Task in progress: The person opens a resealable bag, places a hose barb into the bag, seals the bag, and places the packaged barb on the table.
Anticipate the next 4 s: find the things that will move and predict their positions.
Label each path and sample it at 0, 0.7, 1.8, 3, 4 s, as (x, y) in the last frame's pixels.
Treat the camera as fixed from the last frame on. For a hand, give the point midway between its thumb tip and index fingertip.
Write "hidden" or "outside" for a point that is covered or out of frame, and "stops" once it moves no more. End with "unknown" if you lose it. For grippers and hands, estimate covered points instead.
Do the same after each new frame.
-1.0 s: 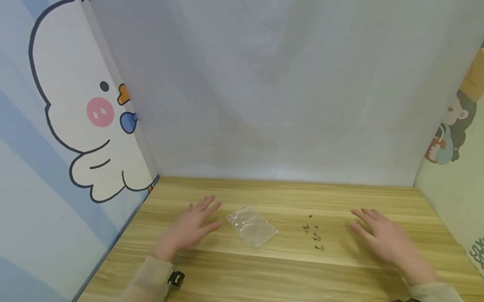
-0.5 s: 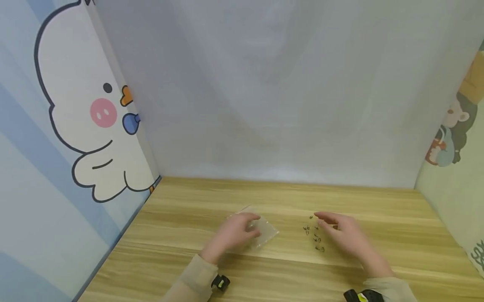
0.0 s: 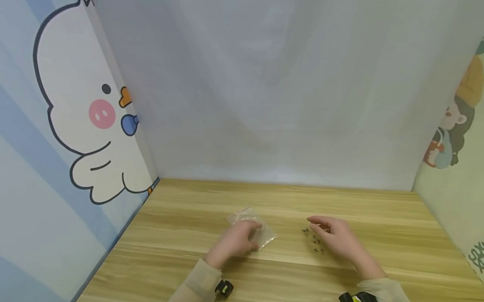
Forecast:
clear resealable plastic bag: (257, 230) (260, 227) (266, 246) stops
left hand: (256, 232) (257, 237) (262, 244) (258, 242) (254, 239)
right hand: (302, 217) (290, 226) (277, 238) (279, 236) (282, 234)

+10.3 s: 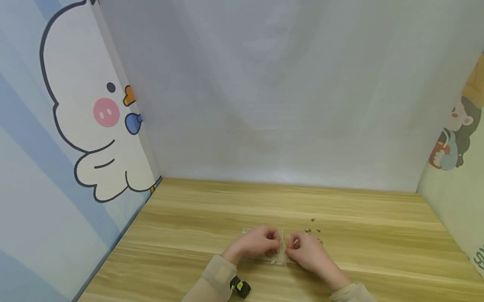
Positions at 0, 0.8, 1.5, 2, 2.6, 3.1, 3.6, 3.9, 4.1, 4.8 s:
clear resealable plastic bag: (276, 253) (276, 253) (277, 247) (277, 248) (276, 246) stops

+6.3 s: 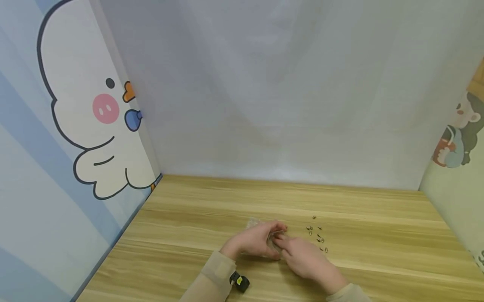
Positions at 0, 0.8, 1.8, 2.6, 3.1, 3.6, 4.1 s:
right hand: (271, 238) (281, 243) (315, 241) (318, 245) (318, 246) unknown

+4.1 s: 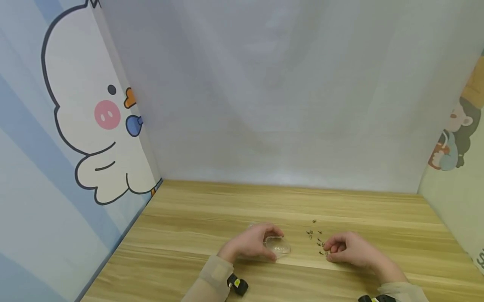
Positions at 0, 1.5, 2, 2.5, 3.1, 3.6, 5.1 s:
small metal wire loop: (327, 253) (326, 253) (321, 253) (306, 249) (288, 246) (281, 247) (279, 253)
right hand: (318, 249) (318, 250) (315, 249) (301, 245) (284, 242) (277, 242) (286, 240)

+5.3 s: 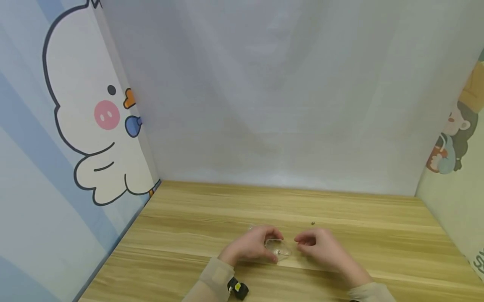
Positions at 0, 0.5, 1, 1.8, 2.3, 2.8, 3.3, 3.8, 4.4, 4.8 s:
small dark hose barb: (319, 255) (319, 255) (319, 255) (319, 255) (319, 255) (319, 257) (320, 257) (318, 255) (303, 253) (295, 249)
right hand: (290, 239) (304, 238) (315, 245) (312, 253) (312, 253) (312, 252) (313, 255) (312, 254) (299, 250) (291, 246)

